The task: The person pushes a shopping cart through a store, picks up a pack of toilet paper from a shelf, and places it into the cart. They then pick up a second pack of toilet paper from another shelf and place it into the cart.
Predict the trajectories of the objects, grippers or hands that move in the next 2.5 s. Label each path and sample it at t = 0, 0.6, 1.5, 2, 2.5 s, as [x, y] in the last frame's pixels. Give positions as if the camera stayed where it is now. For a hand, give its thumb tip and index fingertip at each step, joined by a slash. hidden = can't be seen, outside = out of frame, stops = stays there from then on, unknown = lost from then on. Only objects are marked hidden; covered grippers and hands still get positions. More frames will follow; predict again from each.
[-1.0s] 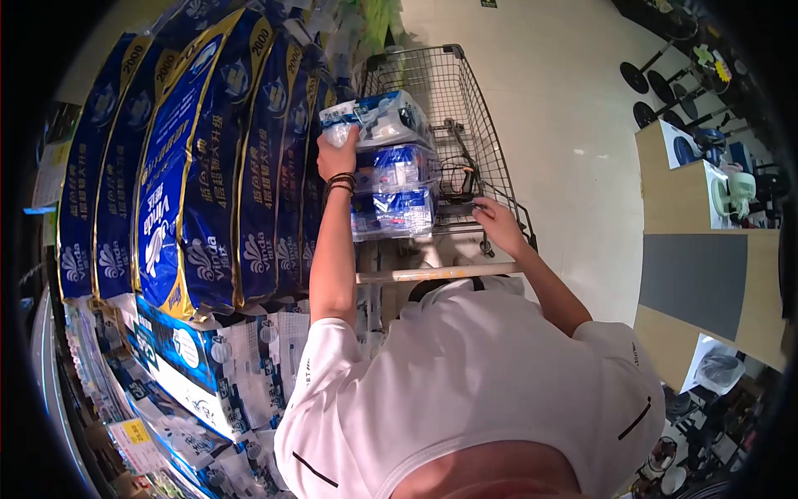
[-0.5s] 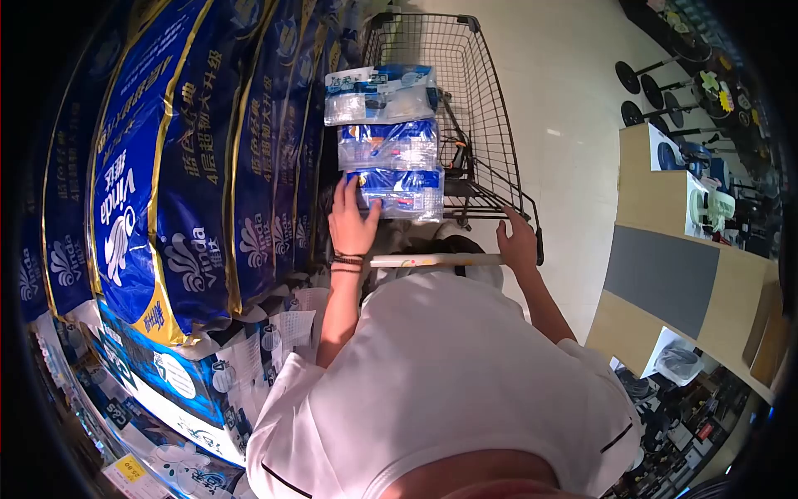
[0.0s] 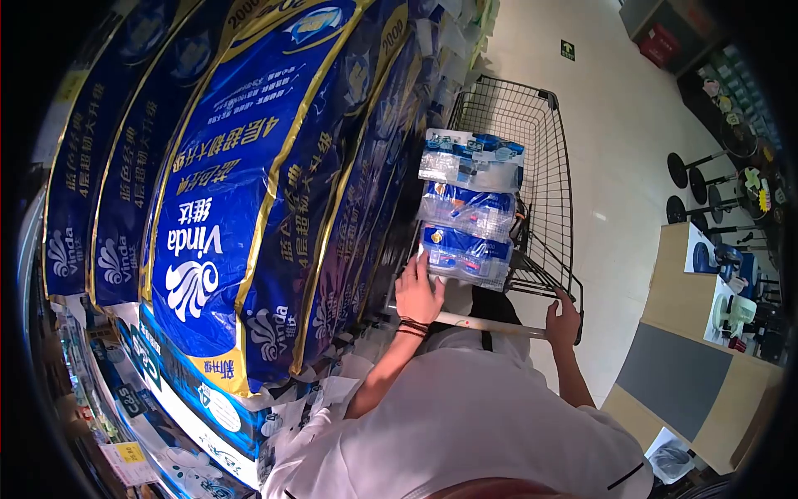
black wire shopping cart: [505, 212] [532, 152] [528, 141] stops
large blue and gold Vinda toilet paper pack: [243, 187] [243, 187] [247, 179] [249, 162] [319, 173]
left hand: [437, 280]/[423, 253] [482, 199]/[468, 163] [297, 403]/[256, 418] [269, 379]/[244, 391] [329, 430]/[340, 443]
right hand: [556, 303]/[559, 291] [588, 218]/[589, 203] outside [395, 2]/[389, 0] [479, 14]/[468, 14]

